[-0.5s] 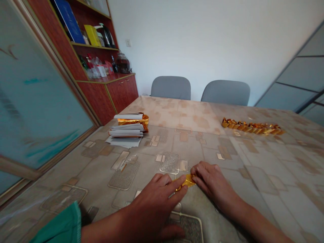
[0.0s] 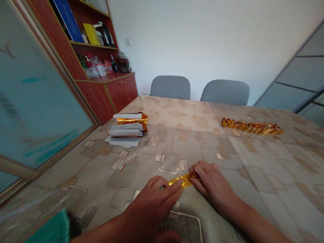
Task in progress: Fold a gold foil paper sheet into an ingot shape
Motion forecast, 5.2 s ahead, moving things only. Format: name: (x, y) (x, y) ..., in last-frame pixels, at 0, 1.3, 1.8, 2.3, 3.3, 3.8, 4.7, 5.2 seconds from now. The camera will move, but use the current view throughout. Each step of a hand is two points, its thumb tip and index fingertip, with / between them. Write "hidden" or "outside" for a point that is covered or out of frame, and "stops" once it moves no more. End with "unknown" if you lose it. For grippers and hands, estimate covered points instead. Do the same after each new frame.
gold foil paper sheet: (184, 181) (188, 184) (190, 186) (189, 191) (190, 177) (189, 177) (189, 206) (190, 197)
left hand: outside/(188, 191) (188, 186)/(183, 191) (185, 186)/(179, 190) (190, 190)/(188, 186) (188, 175)/(183, 173) (190, 177)/(186, 175) (186, 175)/(186, 192) (192, 195)/(184, 191)
right hand: (192, 178)/(191, 178) (187, 181)/(191, 188) (204, 171)/(206, 174) (189, 186)/(193, 196) (193, 175)/(196, 186) (194, 175)/(196, 186) (192, 198)/(193, 204) (200, 171)/(197, 165)

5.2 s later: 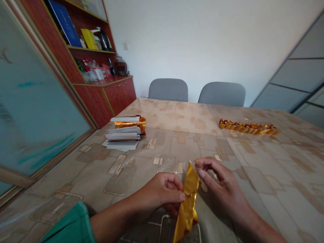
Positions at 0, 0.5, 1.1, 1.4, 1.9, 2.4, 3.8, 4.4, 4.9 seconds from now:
gold foil paper sheet: (188, 201) (184, 183) (180, 176) stops
left hand: (191, 199)/(183, 195) (186, 181)/(181, 177) (190, 183)/(184, 181) (188, 180)/(187, 182) (189, 182)/(191, 189) (188, 180)/(188, 184) (187, 176)/(186, 180) (184, 175)/(185, 181) (184, 176)/(184, 183)

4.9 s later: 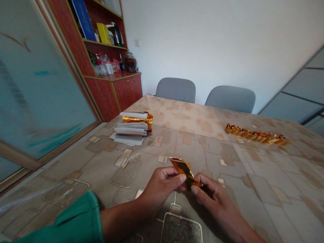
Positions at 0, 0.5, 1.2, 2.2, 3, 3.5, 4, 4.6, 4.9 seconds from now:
gold foil paper sheet: (186, 175) (186, 176) (189, 179) (191, 185) (190, 184) (189, 179) (192, 179) (190, 188) (189, 186)
left hand: (191, 176)/(189, 183) (194, 180)/(189, 182) (192, 180)/(177, 177) (191, 182)/(183, 185) (192, 181)/(180, 182) (195, 184)/(184, 187) (196, 183)/(189, 189) (195, 202)/(192, 200) (197, 197)/(191, 196)
right hand: (192, 185)/(194, 197) (193, 183)/(196, 198) (204, 179)/(197, 179) (204, 179)/(197, 171) (193, 199)/(186, 193) (194, 181)/(199, 190) (194, 184)/(197, 195) (194, 193)/(190, 200) (192, 193)/(193, 200)

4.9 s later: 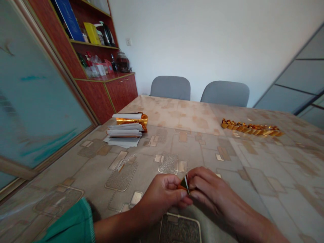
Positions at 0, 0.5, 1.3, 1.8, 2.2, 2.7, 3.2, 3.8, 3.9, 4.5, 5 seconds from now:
gold foil paper sheet: (185, 184) (183, 180) (184, 174) (184, 177) (184, 177) (185, 177) (183, 176) (185, 176) (185, 177) (187, 178) (190, 173)
left hand: (193, 195)/(187, 195) (193, 185)/(188, 187) (187, 179)/(183, 180) (190, 180)/(185, 183) (189, 179)/(186, 182) (190, 179)/(186, 184) (188, 179)/(182, 183) (188, 181)/(183, 186) (188, 181)/(183, 186) (186, 173)/(181, 181) (188, 177)/(182, 180)
right hand: (188, 191)/(190, 198) (187, 187)/(190, 195) (190, 181)/(193, 187) (193, 177)/(192, 185) (191, 179)/(195, 186) (188, 183)/(193, 190) unknown

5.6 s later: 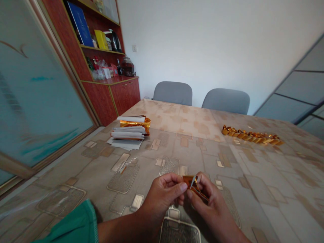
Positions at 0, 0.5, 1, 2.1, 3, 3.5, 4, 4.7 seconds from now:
gold foil paper sheet: (194, 186) (195, 189) (198, 199) (195, 199) (191, 201) (190, 200) (189, 201) (190, 199)
left hand: (192, 185)/(184, 189) (190, 189)/(188, 190) (193, 194)/(186, 193) (193, 194)/(189, 201) (190, 191)/(186, 188) (192, 195)/(187, 191) (194, 192)/(185, 193) (195, 195)/(187, 193)
right hand: (184, 188)/(191, 196) (201, 179)/(190, 197) (198, 192)/(194, 203) (200, 184)/(220, 226) (193, 188)/(190, 211) (193, 189)/(203, 213) (193, 189)/(205, 218) (193, 188)/(207, 215)

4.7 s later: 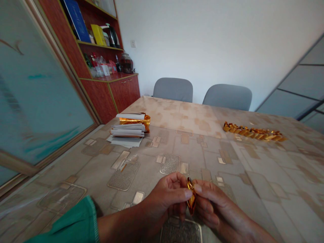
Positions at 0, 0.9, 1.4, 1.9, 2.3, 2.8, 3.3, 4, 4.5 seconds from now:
gold foil paper sheet: (191, 196) (189, 177) (193, 192) (189, 192) (190, 197) (189, 199) (188, 193) (185, 176) (188, 173)
left hand: (196, 192)/(188, 190) (188, 183)/(185, 169) (187, 182)/(193, 171) (189, 184)/(191, 171) (192, 194)/(193, 182) (194, 192)/(192, 186) (191, 188)/(189, 183) (193, 184)/(187, 172) (189, 180)/(183, 165)
right hand: (194, 185)/(208, 212) (198, 188)/(194, 195) (201, 189)/(203, 210) (200, 196)/(199, 208) (197, 187)/(208, 220) (198, 187)/(206, 215) (196, 184)/(199, 207) (199, 176)/(191, 187) (192, 179)/(190, 179)

